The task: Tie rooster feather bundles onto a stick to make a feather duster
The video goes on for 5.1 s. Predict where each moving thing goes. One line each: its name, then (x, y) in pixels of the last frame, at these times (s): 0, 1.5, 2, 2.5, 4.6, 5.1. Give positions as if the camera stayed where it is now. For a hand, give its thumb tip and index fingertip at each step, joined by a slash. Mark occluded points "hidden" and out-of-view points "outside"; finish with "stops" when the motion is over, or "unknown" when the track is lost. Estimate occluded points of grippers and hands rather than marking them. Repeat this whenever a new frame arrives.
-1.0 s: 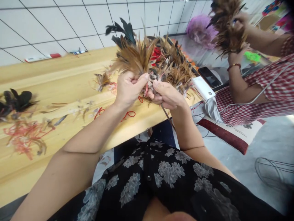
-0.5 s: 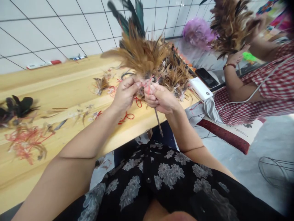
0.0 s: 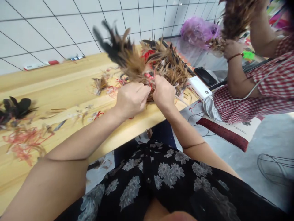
feather duster on a stick: (133, 63) (133, 66) (150, 78) (154, 55) (143, 57) (135, 65)
long red string: (148, 83) hidden (87, 74) (87, 107) stops
right hand: (156, 82)/(152, 84) (151, 80)/(146, 83) (174, 89)/(163, 85) (163, 76)/(160, 83) (161, 83)/(154, 77) (143, 83)/(146, 93)

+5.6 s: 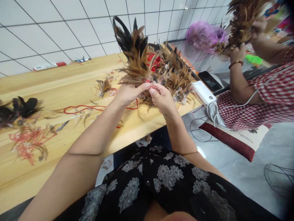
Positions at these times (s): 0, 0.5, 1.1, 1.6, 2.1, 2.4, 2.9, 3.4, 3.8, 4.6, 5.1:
feather duster on a stick: (138, 68) (145, 66) (216, 70) (214, 75) (196, 72) (162, 76) (140, 77) (140, 77) (137, 75) (174, 54) (212, 33)
long red string: (90, 108) (90, 108) (171, 101) (177, 101) (154, 110) (143, 109) (97, 108) (97, 108) (97, 108) (136, 100) (170, 94)
small brown feather bundle: hidden hidden hidden (163, 97) (161, 88) (156, 91) (153, 98) (152, 97) (152, 99) (156, 101) hidden
left hand: (151, 84)/(147, 82) (154, 87)/(149, 83) (162, 95)/(164, 93) (167, 92)/(169, 92) (155, 86)/(156, 86) (146, 88)/(149, 86) (153, 93)/(154, 95) (151, 93)/(153, 94) (153, 90)/(151, 97) (156, 99)/(159, 90) (156, 109)/(162, 107)
right hand: (143, 86)/(144, 85) (149, 85)/(150, 89) (202, 87)/(200, 93) (204, 90)/(195, 95) (194, 91)/(186, 93) (170, 93)/(166, 94) (158, 96)/(152, 97) (155, 97)/(152, 97) (154, 96)/(151, 99) unknown

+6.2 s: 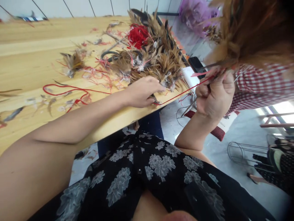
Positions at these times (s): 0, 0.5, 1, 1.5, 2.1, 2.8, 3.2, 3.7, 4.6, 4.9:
feather duster on a stick: (250, 40) (267, 49) (193, 28) (181, 8) (98, 29) (108, 75) (98, 102) (113, 65) (107, 59) (109, 60)
long red string: (177, 97) (170, 85) (146, 103) (112, 78) (55, 93) (82, 110) (105, 77) (116, 92) (72, 95) (74, 94)
left hand: (152, 99)/(163, 93) (134, 80)/(136, 79) (156, 86)/(162, 68) (84, 89)/(92, 88) (124, 90)/(131, 81) (90, 69)/(96, 81) (97, 63)/(99, 67) (97, 96)/(101, 100) (125, 68)/(123, 84) (128, 70)/(123, 86)
right hand: (225, 67)/(208, 75) (243, 71)/(231, 80) (178, 62)/(173, 79) (169, 56)/(165, 68) (115, 62)/(126, 79) (131, 81)/(124, 84) (128, 92)/(121, 98) (139, 78)/(137, 81) (133, 79)/(133, 80) (134, 82)/(133, 80)

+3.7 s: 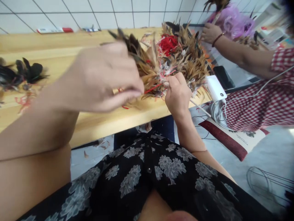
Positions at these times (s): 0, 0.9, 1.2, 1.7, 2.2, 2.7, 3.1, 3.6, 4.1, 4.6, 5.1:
feather duster on a stick: (147, 69) (145, 64) (146, 65) (152, 54) (146, 62) (130, 102) (128, 90) (184, 36) (153, 24) (136, 54) (130, 101)
long red string: (149, 91) (123, 89) (126, 88) (118, 87) (114, 86) (120, 95) (121, 84) (122, 75) (108, 97) (106, 112) (117, 80)
left hand: (143, 92)/(141, 95) (158, 72)/(152, 86) (160, 73)/(152, 87) (159, 83)/(153, 79) (151, 94)/(152, 97) (139, 71)/(133, 74) unknown
right hand: (167, 81)/(163, 84) (161, 82)/(159, 83) (161, 85)/(159, 83) (168, 80)/(160, 77) (168, 80)/(160, 77) (154, 96)/(147, 100) (157, 86)/(150, 92) (194, 60)/(184, 67) (166, 56)/(163, 70) (161, 70)/(156, 72) (153, 89)/(150, 94)

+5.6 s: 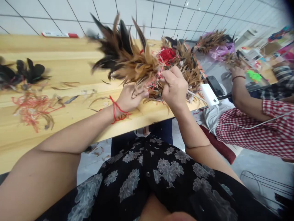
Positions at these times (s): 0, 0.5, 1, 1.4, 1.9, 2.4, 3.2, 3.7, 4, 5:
feather duster on a stick: (138, 66) (135, 101) (144, 51) (167, 57) (177, 35) (162, 28) (153, 49) (148, 60) (154, 61) (180, 57)
long red string: (127, 94) (117, 107) (123, 88) (128, 73) (127, 105) (127, 105) (118, 100) (118, 100) (139, 102) (123, 97)
right hand: (163, 78)/(156, 81) (155, 91)/(153, 95) (167, 72)/(157, 75) (183, 70)/(177, 71) (184, 64)/(177, 70) (168, 62)/(162, 73) (163, 73)/(158, 77) (158, 83)/(156, 84) (168, 91)/(159, 98) (174, 69)/(169, 84)

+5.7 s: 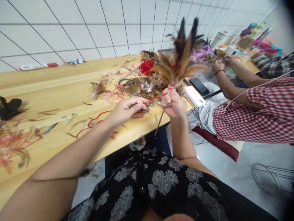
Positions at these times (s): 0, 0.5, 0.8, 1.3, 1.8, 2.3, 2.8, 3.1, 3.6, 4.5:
feather duster on a stick: (175, 68) (193, 81) (181, 83) (169, 82) (142, 81) (133, 83) (132, 83) (131, 81) (130, 81) (146, 72)
long red string: (145, 103) (146, 116) (147, 116) (134, 119) (131, 120) (132, 120) (134, 120) (137, 118) (145, 119) (130, 120)
small brown feather bundle: hidden (144, 102) (146, 100) (136, 97) (140, 102) (138, 104) (140, 106) (140, 107) (143, 111) (141, 89)
left hand: (144, 106)/(145, 110) (142, 103)/(143, 104) (142, 106)/(142, 106) (130, 93)/(132, 93) (139, 98)/(143, 100) (138, 100)/(140, 104) (138, 102)/(142, 106) (135, 102)/(139, 106) (138, 102)/(138, 108) (139, 96)/(137, 91)
right hand: (168, 80)/(165, 92) (186, 93)/(180, 102) (178, 94)/(172, 103) (164, 94)/(161, 103) (146, 100)/(149, 107) (138, 99)/(145, 111) (137, 99)/(143, 111) (137, 99)/(145, 113) (143, 102)/(144, 118) (150, 93)/(152, 106)

